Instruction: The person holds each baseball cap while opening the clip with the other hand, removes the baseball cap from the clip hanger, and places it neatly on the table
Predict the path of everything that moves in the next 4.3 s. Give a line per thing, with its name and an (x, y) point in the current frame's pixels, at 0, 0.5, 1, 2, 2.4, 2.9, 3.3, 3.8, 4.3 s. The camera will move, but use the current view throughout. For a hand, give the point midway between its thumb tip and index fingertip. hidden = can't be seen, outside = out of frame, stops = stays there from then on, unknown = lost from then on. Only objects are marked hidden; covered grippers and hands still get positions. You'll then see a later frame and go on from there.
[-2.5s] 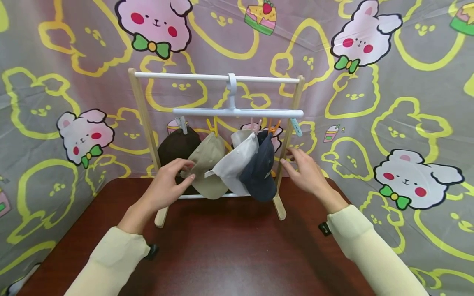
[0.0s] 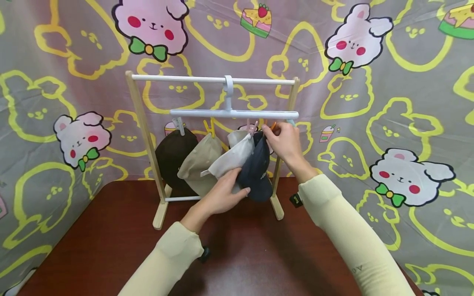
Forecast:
navy baseball cap: (256, 169) (258, 170) (257, 171) (253, 173) (251, 177) (250, 183) (253, 194) (260, 205) (268, 212)
left hand: (246, 179) (248, 174) (247, 179) (243, 173) (241, 170) (239, 172) (244, 178) (251, 189) (257, 196)

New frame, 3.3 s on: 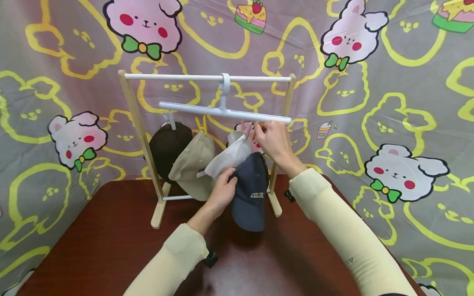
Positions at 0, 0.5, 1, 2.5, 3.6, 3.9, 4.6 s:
navy baseball cap: (250, 192) (257, 203) (265, 209) (279, 225) stops
white baseball cap: (229, 157) (229, 157) (229, 157) (229, 157) (238, 170) (241, 169) (241, 172)
pale blue clip hanger: (224, 113) (225, 113) (227, 113) (229, 112) (231, 112) stops
left hand: (241, 176) (248, 187) (254, 193) (254, 217) (220, 173) stops
right hand: (256, 131) (256, 130) (261, 130) (264, 128) (266, 130) (268, 132) (265, 140)

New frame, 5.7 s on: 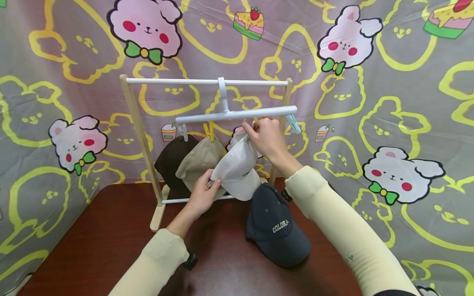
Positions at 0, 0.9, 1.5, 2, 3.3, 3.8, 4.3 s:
white baseball cap: (237, 169) (240, 169) (233, 172) (230, 179) (232, 192) (236, 199) (236, 206)
left hand: (221, 178) (227, 183) (214, 172) (210, 170) (213, 187) (215, 198) (218, 204)

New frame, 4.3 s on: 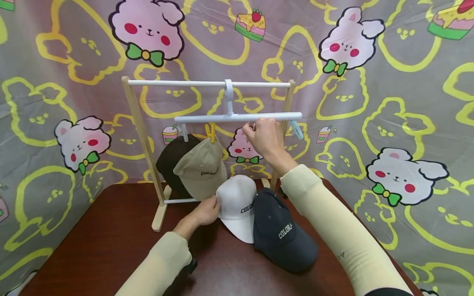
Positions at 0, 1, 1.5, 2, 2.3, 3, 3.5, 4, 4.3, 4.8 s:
khaki baseball cap: (201, 168) (204, 169) (204, 170) (204, 172) (204, 173) (201, 173) (203, 173) (195, 184) (192, 195) (188, 200)
left hand: (219, 204) (186, 170) (192, 176) (196, 179) (196, 180) (196, 181) (196, 181) (183, 182) (179, 191) (172, 198)
right hand: (250, 131) (253, 133) (253, 132) (256, 130) (244, 134) (217, 138) (214, 133) (218, 134) (217, 136) (215, 138)

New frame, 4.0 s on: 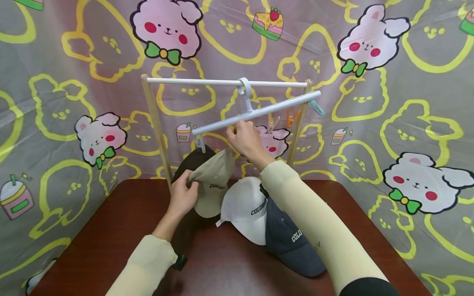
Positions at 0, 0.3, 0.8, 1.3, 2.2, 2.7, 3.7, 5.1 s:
khaki baseball cap: (211, 183) (207, 193) (203, 199) (194, 201) stops
dark brown baseball cap: (190, 163) (190, 163) (190, 163) (190, 163) (197, 158) (181, 162) (161, 162) (160, 163)
left hand: (197, 180) (192, 188) (185, 196) (174, 173) (181, 170) (172, 156) stops
right hand: (232, 134) (231, 135) (230, 137) (230, 138) (234, 138) (235, 138) (211, 145) (191, 135)

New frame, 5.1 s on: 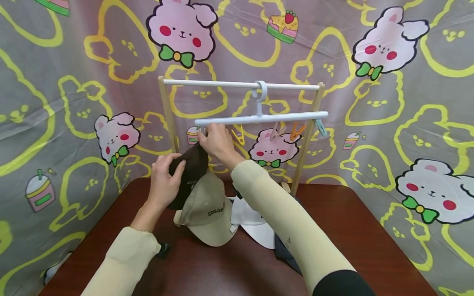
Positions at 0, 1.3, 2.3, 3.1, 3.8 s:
dark brown baseball cap: (190, 172) (179, 176) (155, 188) (165, 206) (220, 234)
left hand: (184, 159) (171, 157) (132, 161) (138, 171) (205, 203)
right hand: (203, 137) (207, 131) (236, 146) (265, 162) (295, 165)

